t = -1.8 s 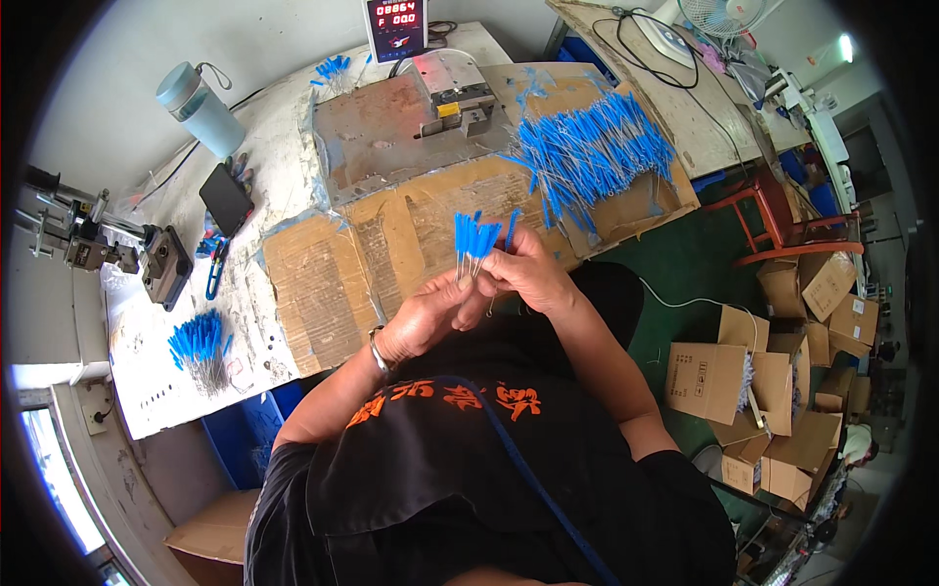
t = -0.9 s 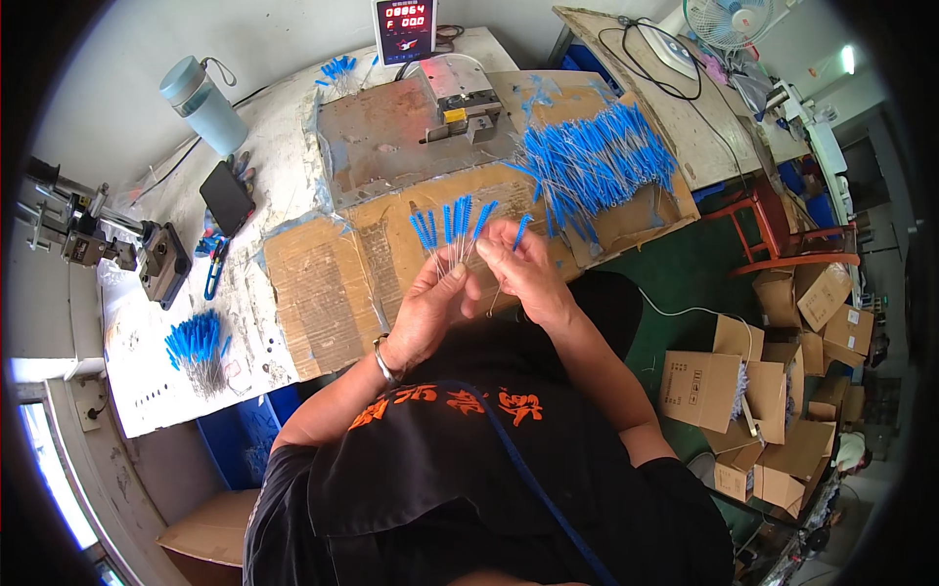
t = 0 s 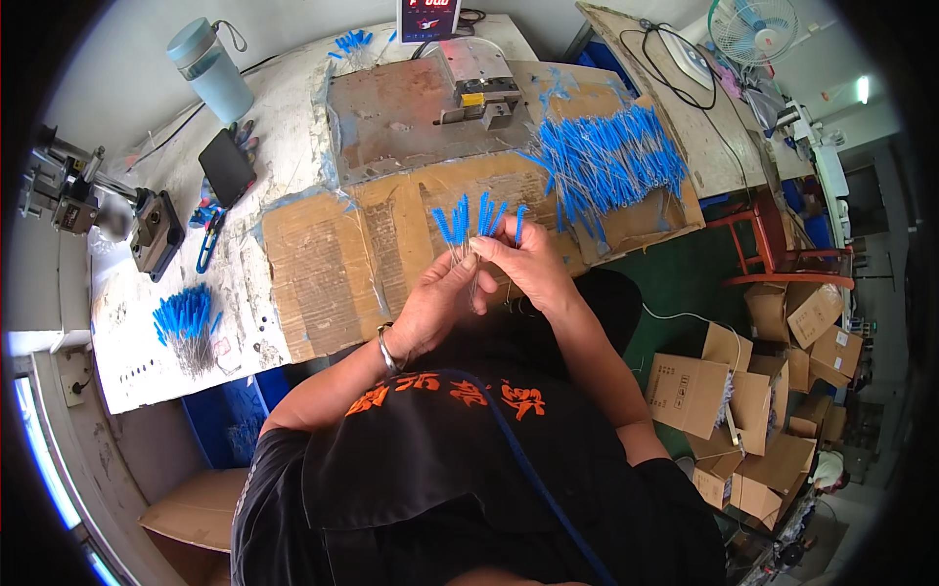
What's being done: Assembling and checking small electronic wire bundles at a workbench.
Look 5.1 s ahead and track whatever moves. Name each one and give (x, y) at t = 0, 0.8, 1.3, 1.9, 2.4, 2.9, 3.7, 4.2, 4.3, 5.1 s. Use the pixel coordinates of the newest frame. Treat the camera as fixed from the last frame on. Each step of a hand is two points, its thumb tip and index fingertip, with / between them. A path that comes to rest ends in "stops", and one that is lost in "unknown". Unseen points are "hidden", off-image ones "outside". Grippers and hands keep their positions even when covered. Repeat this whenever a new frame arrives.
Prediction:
bunch of blue-tipped wires: (465, 234) (466, 232) (465, 233) (490, 248) (489, 250) (494, 249) (485, 246) (484, 248) (483, 248) (475, 249)
left hand: (467, 255)/(482, 263) (467, 258)/(482, 266) (472, 261)/(484, 268) (478, 265)/(508, 278) (482, 273)/(500, 292) (477, 269)/(505, 279) (470, 267)/(498, 272) (470, 269)/(501, 277) (471, 269)/(500, 281) (461, 265)/(469, 277)
right hand: (479, 241)/(477, 246) (475, 239)/(485, 252) (477, 240)/(484, 248) (482, 250)/(484, 256) (474, 258)/(477, 261) (482, 245)/(484, 253) (492, 228)/(491, 231) (485, 239)/(486, 239) (483, 242)/(485, 243) (478, 245)/(483, 253)

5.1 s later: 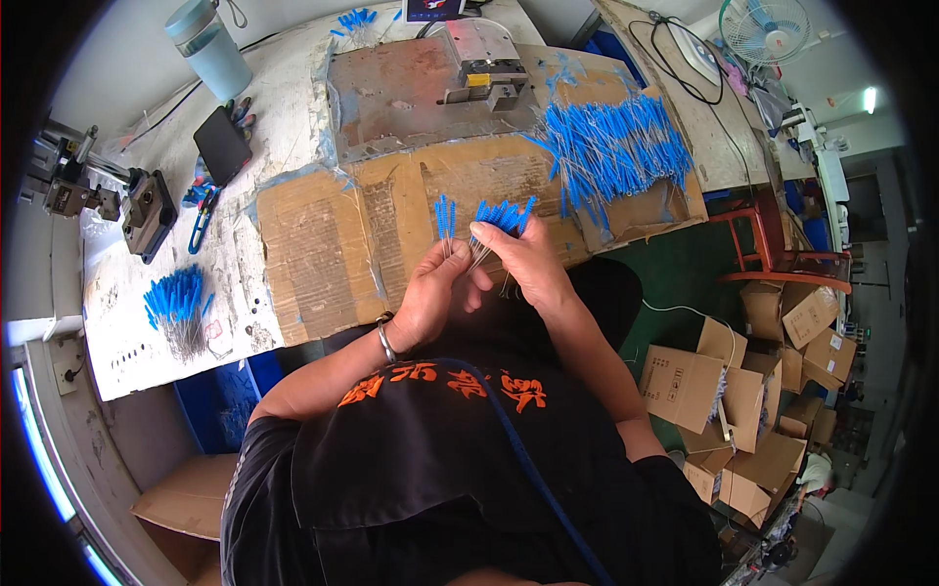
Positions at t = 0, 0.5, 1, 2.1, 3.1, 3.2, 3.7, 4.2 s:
bunch of blue-tipped wires: (477, 231) (473, 230) (461, 228) (463, 228) (457, 227) stops

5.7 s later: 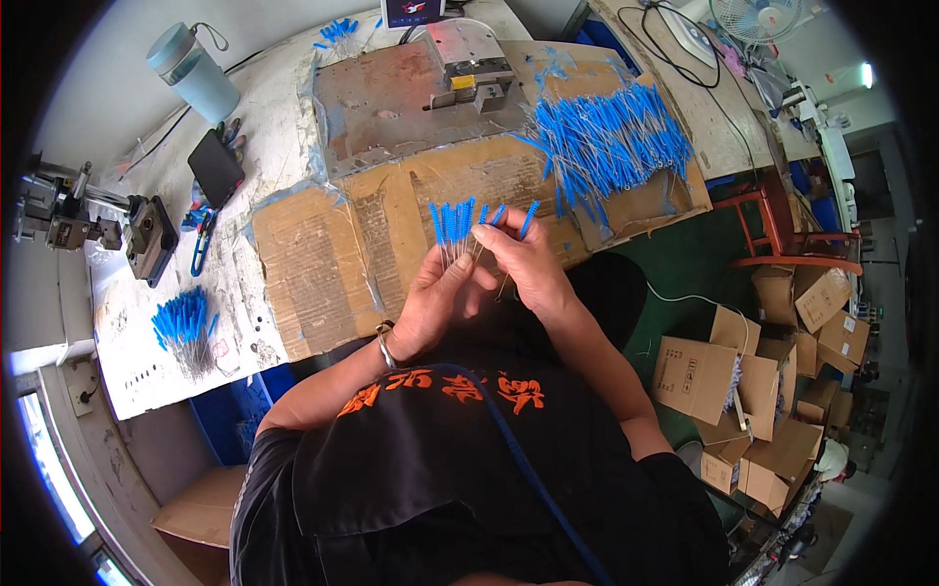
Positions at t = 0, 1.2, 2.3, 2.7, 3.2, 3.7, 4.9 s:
bunch of blue-tipped wires: (456, 236) (466, 238) (443, 225) (430, 182) (409, 120) (418, 104) (421, 93)
single blue-tipped wire: (522, 236) (521, 237) (506, 206) (481, 170) (449, 116) (456, 109) (456, 103)
left hand: (465, 255)/(478, 252) (464, 256)/(484, 263) (469, 247)/(462, 236) (440, 200)/(433, 191) (408, 140)/(398, 139) (420, 127)/(408, 134) (427, 116)/(415, 112)
right hand: (483, 228)/(484, 237) (481, 237)/(476, 235) (479, 207)/(479, 200) (475, 172)/(475, 165) stops

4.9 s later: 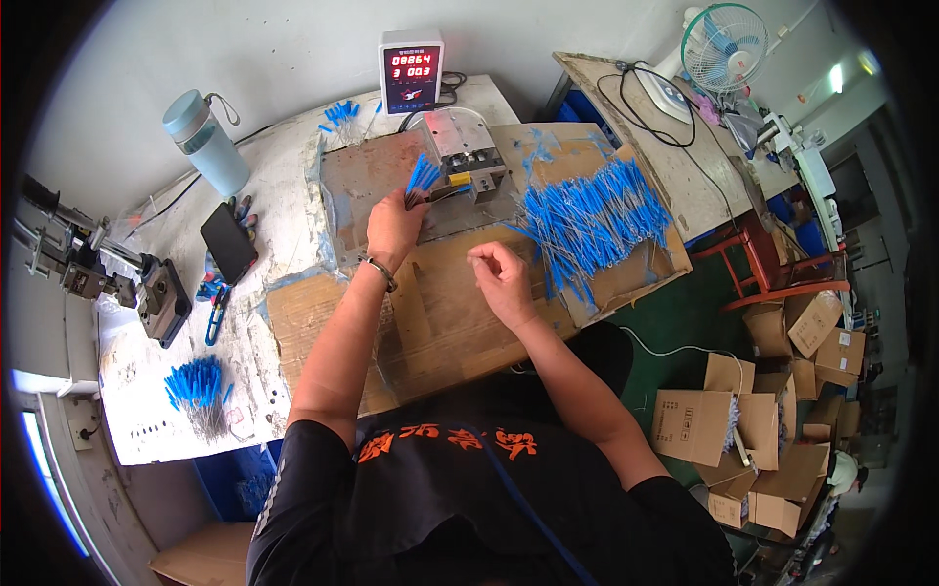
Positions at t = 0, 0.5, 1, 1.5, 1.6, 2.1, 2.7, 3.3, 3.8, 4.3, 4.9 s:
bunch of blue-tipped wires: (420, 182) (406, 192) (406, 338) (418, 345) (422, 351) (436, 341) (453, 360) (452, 360) (451, 358) (451, 357) (279, 359)
single blue-tipped wire: (452, 192) (448, 194) (474, 319) (481, 321) (482, 320) (476, 330) hidden hidden hidden hidden hidden
left hand: (426, 205)/(414, 200) (419, 218)/(409, 211) (436, 353)/(428, 346) (440, 362)/(433, 350) (443, 365)/(436, 350) (451, 354)/(466, 354) (462, 381)/(481, 376) (462, 369)/(485, 374) (463, 367)/(469, 390) (455, 355)/(474, 402) (297, 380)/(297, 367)
right hand: (477, 259)/(474, 256) (476, 260)/(473, 256) (490, 306)/(476, 300) (490, 319)/(477, 316) (492, 317)/(479, 318) (477, 329)/(470, 334) (486, 290)/(433, 297) (464, 333)/(443, 327) (458, 344)/(448, 335) (460, 340)/(453, 334) (485, 303)/(480, 303)

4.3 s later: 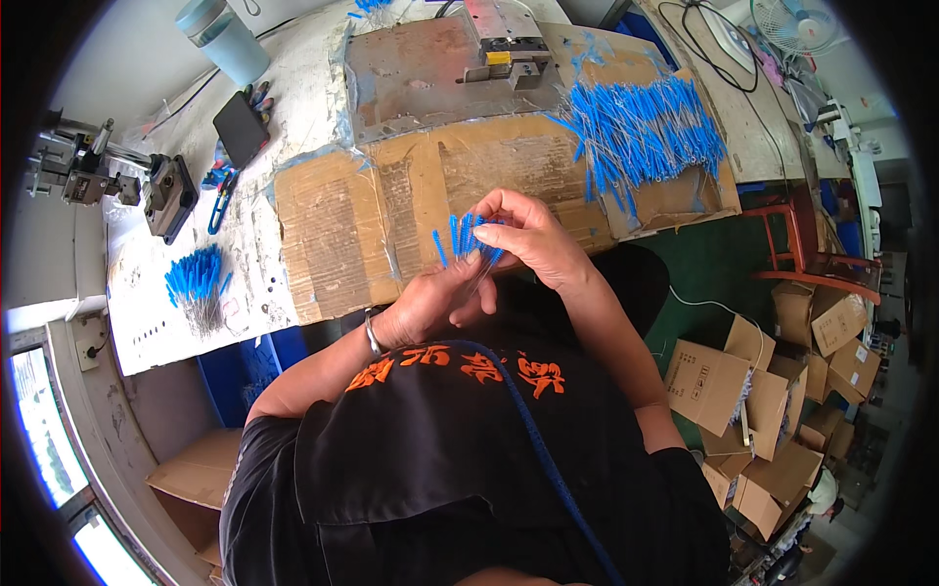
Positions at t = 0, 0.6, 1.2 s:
bunch of blue-tipped wires: (468, 249) (279, 248) (181, 292)
left hand: (472, 247)/(488, 305) (296, 271)/(300, 257) (191, 298)/(171, 291)
right hand: (481, 230)/(473, 223) (514, 196)/(508, 197) (523, 200)/(517, 198)

